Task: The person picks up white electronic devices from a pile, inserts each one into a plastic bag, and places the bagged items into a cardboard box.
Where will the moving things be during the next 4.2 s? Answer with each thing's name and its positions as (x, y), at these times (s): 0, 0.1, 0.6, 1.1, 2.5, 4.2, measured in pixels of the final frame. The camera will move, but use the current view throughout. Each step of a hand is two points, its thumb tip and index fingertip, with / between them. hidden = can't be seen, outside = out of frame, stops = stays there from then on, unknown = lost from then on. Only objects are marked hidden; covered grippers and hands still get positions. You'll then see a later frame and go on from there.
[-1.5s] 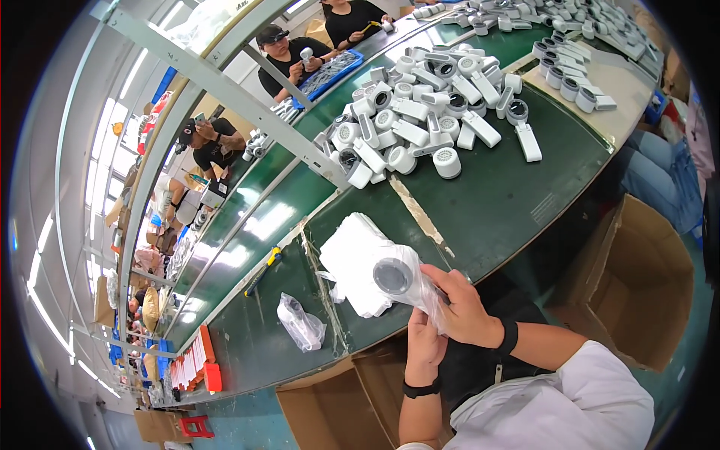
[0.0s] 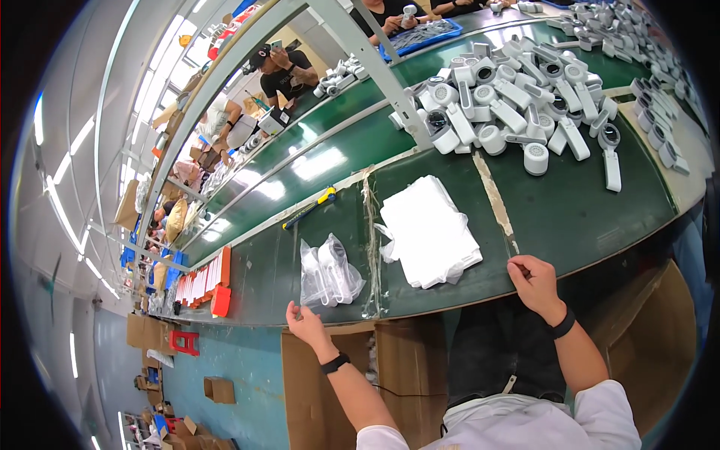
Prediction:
white handheld fan: (534, 154) (534, 154) (534, 154) (534, 154) (519, 206) (488, 320)
thin translucent plastic bag: hidden hidden hidden hidden (434, 231) (458, 271)
left hand: (304, 301)/(293, 301) (308, 304)/(298, 301) (309, 312)/(306, 313) (410, 284)/(397, 273) (418, 263)/(418, 258) (437, 268)/(439, 261)
right hand: (512, 265)/(512, 261) (512, 265)/(512, 262) (513, 267)/(513, 263) (522, 231)/(527, 216) (534, 204)/(510, 190) (506, 334)/(496, 273)

